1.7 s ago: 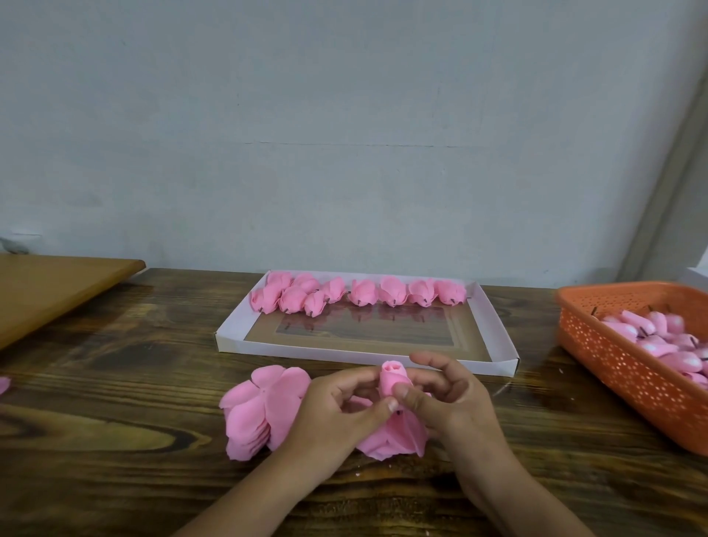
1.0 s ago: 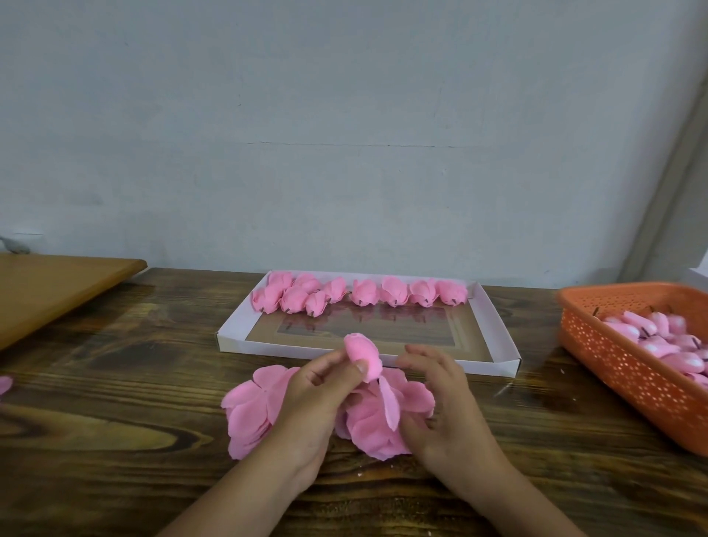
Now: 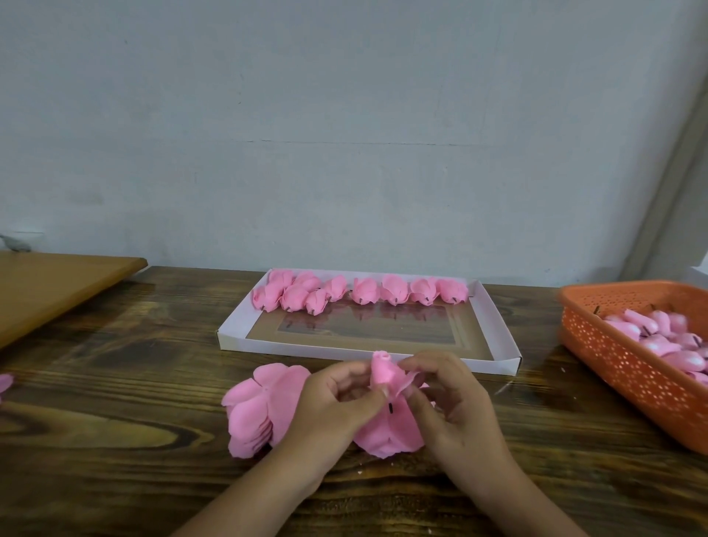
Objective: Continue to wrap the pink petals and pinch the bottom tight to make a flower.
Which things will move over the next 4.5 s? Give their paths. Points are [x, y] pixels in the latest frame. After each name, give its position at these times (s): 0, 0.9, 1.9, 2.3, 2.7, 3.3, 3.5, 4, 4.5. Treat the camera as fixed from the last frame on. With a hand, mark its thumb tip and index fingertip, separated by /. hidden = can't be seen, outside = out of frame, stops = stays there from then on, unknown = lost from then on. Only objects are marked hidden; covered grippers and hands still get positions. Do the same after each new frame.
pink rose flower: [386, 375] [389, 374] [393, 377] [392, 377] [395, 375] [389, 375] [387, 374] [378, 357] [400, 380]
left hand: [388, 389]/[392, 367] [389, 390]/[396, 360] [378, 381]/[381, 368] [375, 382]/[387, 368] [396, 388]/[401, 364] [397, 386]/[396, 358] [388, 386]/[390, 364] [379, 369]/[374, 342] [392, 395]/[388, 367]
right hand: [407, 390]/[396, 367] [396, 389]/[391, 367] [395, 390]/[393, 373] [395, 389]/[392, 377] [393, 392]/[397, 379] [391, 394]/[391, 376] [403, 388]/[400, 357] [412, 366]/[394, 374] [412, 373]/[415, 359]

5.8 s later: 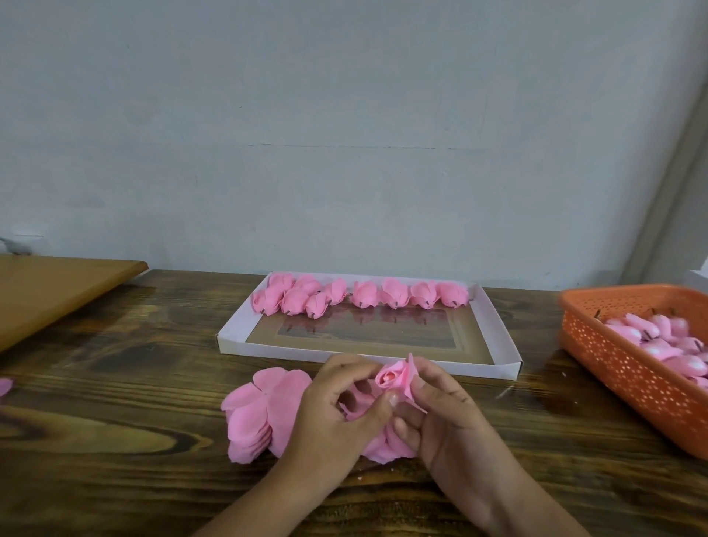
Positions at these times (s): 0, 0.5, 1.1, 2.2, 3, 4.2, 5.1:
pink rose flower: [397, 381] [400, 389] [391, 395] [387, 403] [387, 403] [391, 397] [398, 397]
left hand: [397, 391]/[397, 365] [387, 388]/[398, 375] [379, 385]/[392, 380] [375, 381]/[392, 387] [370, 385]/[388, 376] [391, 390]/[394, 375] [387, 397]/[393, 396]
right hand: [405, 385]/[392, 361] [405, 392]/[406, 381] [396, 398]/[397, 380] [390, 400]/[380, 395] [395, 399]/[378, 392] [394, 400]/[400, 365] [393, 403]/[396, 365]

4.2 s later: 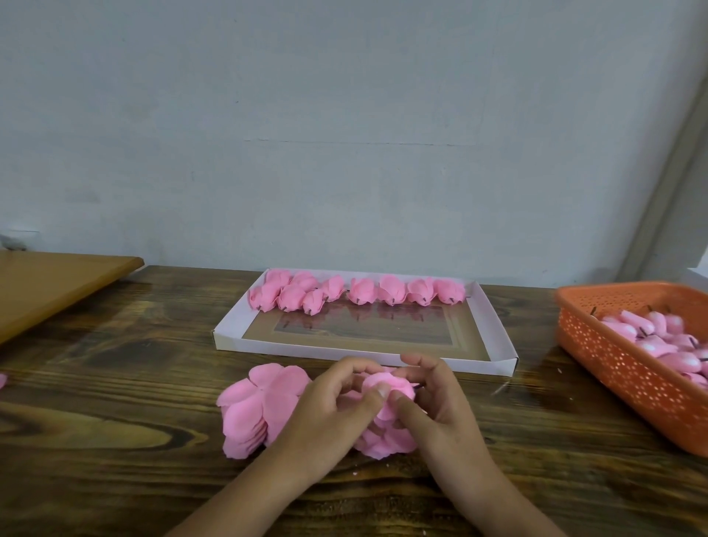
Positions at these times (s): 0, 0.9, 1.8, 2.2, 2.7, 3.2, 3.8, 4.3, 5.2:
pink rose flower: [387, 393] [394, 393] [387, 375] [373, 385] [345, 380] [349, 392] [342, 403] [343, 406] [344, 412]
left hand: [386, 386]/[390, 371] [383, 393]/[389, 391] [407, 400]/[384, 343] [410, 388]/[410, 366] [372, 341]/[395, 362] [375, 356]/[394, 389] [365, 351]/[354, 403] [352, 350]/[345, 399] [353, 354]/[344, 398]
right hand: [390, 396]/[396, 361] [389, 399]/[392, 361] [402, 382]/[386, 364] [383, 404]/[356, 379] [350, 422]/[351, 394] [365, 422]/[357, 446] [356, 423]/[346, 426] [347, 430]/[356, 457] [353, 434]/[348, 455]

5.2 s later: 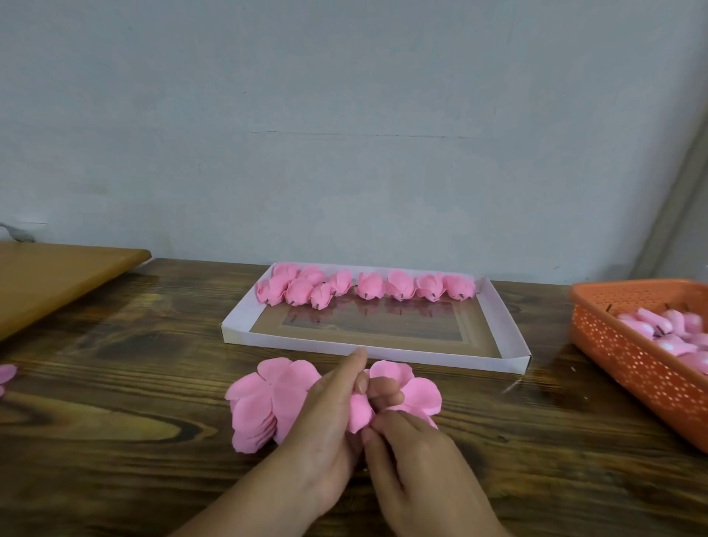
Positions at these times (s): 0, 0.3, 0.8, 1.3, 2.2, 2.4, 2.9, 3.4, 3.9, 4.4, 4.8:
pink rose flower: [355, 407] [355, 406] [356, 407] [355, 408] [356, 409] [365, 409] [380, 393] [415, 360] [403, 369] [395, 369] [363, 296]
left hand: [364, 349]/[356, 394] [368, 350]/[353, 397] [369, 349]/[353, 395] [370, 347]/[351, 395] [366, 349]/[362, 399] [369, 349]/[405, 375] [377, 336]/[400, 360] [423, 396]/[422, 377] [423, 387]/[399, 364] [401, 377]/[392, 361] [363, 300]/[353, 295]
right hand: [365, 430]/[359, 451] [362, 434]/[366, 452] [358, 429]/[364, 460] [359, 431]/[361, 459] [358, 420]/[363, 416] [355, 422]/[362, 412] [376, 413]/[365, 389] [414, 376]/[400, 361] [396, 384]/[401, 367] [387, 399]/[399, 369] [422, 403]/[431, 351]

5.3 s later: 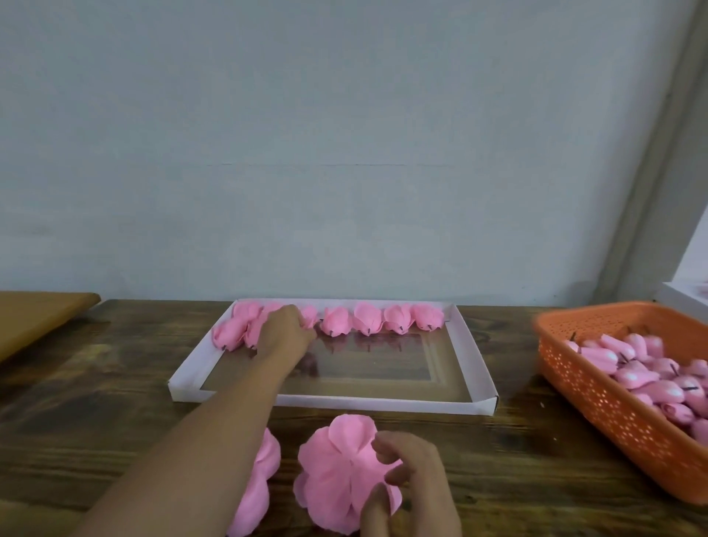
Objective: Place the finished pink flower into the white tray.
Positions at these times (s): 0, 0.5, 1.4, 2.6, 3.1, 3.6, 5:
left hand: [307, 328]/[302, 330] [314, 331]/[304, 329] [309, 461]/[328, 446] unknown
right hand: [369, 512]/[353, 445] [375, 506]/[357, 445] [400, 474]/[393, 429] unknown

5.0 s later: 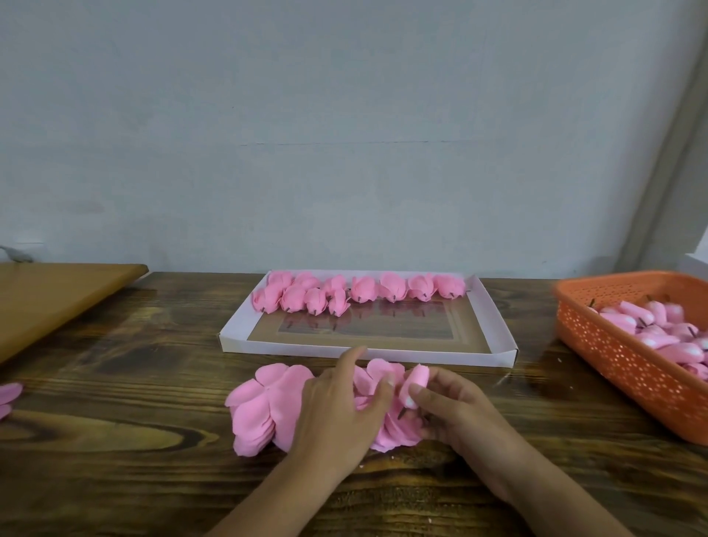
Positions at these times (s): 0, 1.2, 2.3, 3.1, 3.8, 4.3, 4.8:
flat pink petal sheet: [383, 399] [385, 399] [389, 405] [398, 398] [392, 404] [391, 404] [381, 411]
pink flower bud with stem: [415, 386] [414, 375] [403, 383] [414, 376] [403, 387] [403, 386] [394, 396]
left hand: [394, 377]/[371, 341] [374, 385]/[370, 351] [388, 374]/[400, 365] [374, 365]/[395, 373] [364, 375]/[386, 374] [370, 370]/[387, 374] [368, 367]/[381, 370]
right hand: [407, 387]/[395, 385] [407, 384]/[403, 372] [399, 391]/[406, 351] [407, 386]/[408, 375] [399, 396]/[397, 386] [398, 394]/[395, 382] [390, 400]/[386, 393]

